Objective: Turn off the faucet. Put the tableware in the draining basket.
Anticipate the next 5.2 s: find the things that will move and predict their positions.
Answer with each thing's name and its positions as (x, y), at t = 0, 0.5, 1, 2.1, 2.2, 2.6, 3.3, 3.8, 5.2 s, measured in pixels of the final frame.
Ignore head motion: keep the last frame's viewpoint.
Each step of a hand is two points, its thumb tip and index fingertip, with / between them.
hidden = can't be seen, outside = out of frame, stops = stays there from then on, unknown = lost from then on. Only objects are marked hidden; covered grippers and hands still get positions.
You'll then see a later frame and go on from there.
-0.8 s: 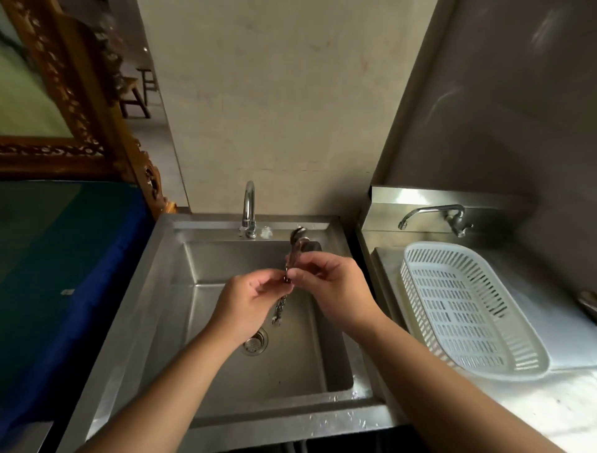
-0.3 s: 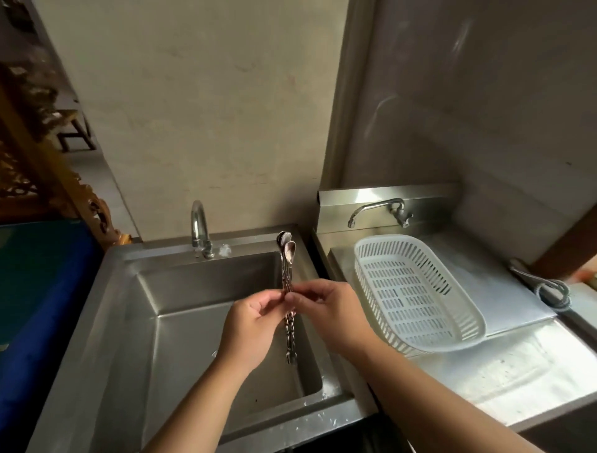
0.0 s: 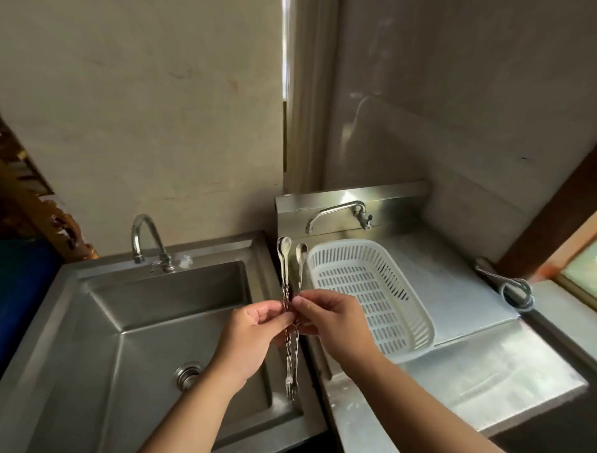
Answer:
long metal spoon-fork: (298, 316) (390, 304) (382, 311) (385, 299) stops
long metal spoon-fork: (287, 316) (354, 309) (338, 314) (364, 308) (366, 307) (368, 311) (365, 313) (367, 305) (367, 305)
long metal spoon-fork: (285, 316) (351, 310) (336, 315) (361, 309) (356, 308) (338, 313) (334, 313) (344, 308) (346, 317)
left hand: (290, 316)/(296, 311) (354, 295)/(355, 291) (337, 300)/(334, 293) (360, 295)/(352, 288) (358, 294)/(350, 288) (339, 302)/(335, 295) (338, 304)/(333, 297) (348, 299)/(342, 293) (357, 363)/(324, 313)
right hand: (297, 301)/(292, 301) (386, 288)/(381, 283) (385, 289)/(382, 289) (371, 320)/(369, 320) (370, 318)/(368, 319) (368, 312)/(367, 310) (374, 314)/(372, 317) (360, 310)/(359, 318) (352, 331)/(353, 332)

